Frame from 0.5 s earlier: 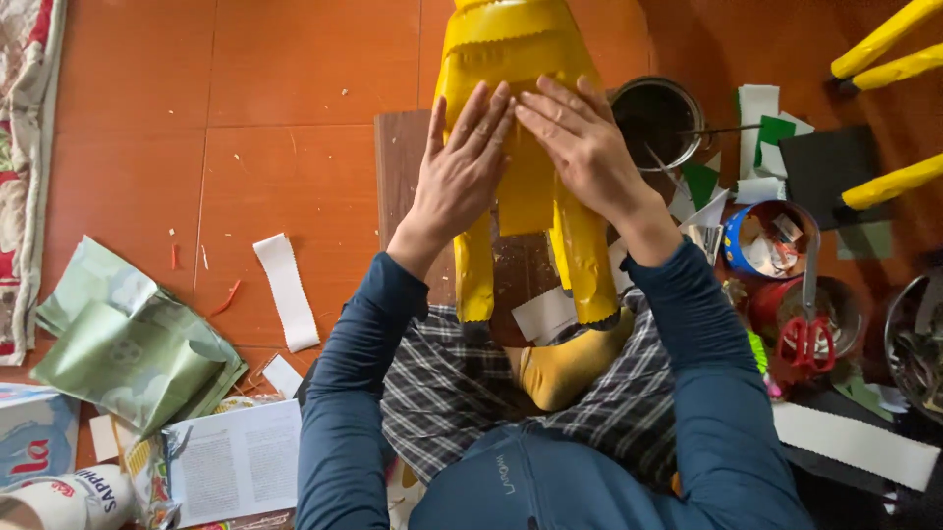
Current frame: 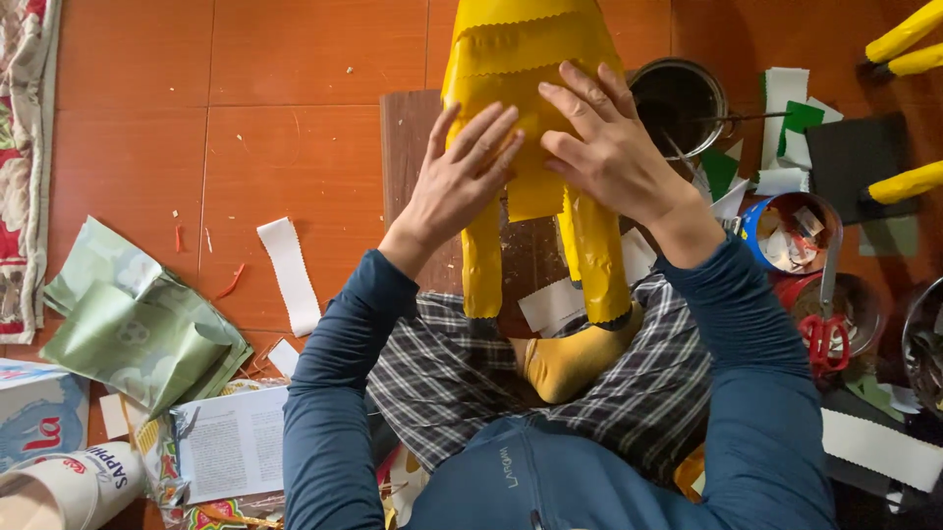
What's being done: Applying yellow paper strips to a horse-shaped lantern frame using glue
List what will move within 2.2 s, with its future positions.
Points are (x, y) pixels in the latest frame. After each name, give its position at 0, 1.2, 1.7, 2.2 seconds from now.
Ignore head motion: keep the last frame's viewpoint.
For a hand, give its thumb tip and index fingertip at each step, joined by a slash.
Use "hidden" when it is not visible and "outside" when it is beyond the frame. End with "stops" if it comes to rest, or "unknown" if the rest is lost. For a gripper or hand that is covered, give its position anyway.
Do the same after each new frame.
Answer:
yellow horse-shaped lantern: (530, 115) (530, 111) (529, 108) (548, 87)
yellow paper strip with zigzag edge: (532, 150) (525, 131) (522, 121) (542, 103)
left hand: (513, 169)/(523, 129) (506, 158)/(508, 146) (505, 153)/(498, 171) (495, 220)/(446, 166)
right hand: (549, 151)/(553, 139) (541, 140)/(541, 146) (535, 144)/(553, 159) (551, 176)/(565, 141)

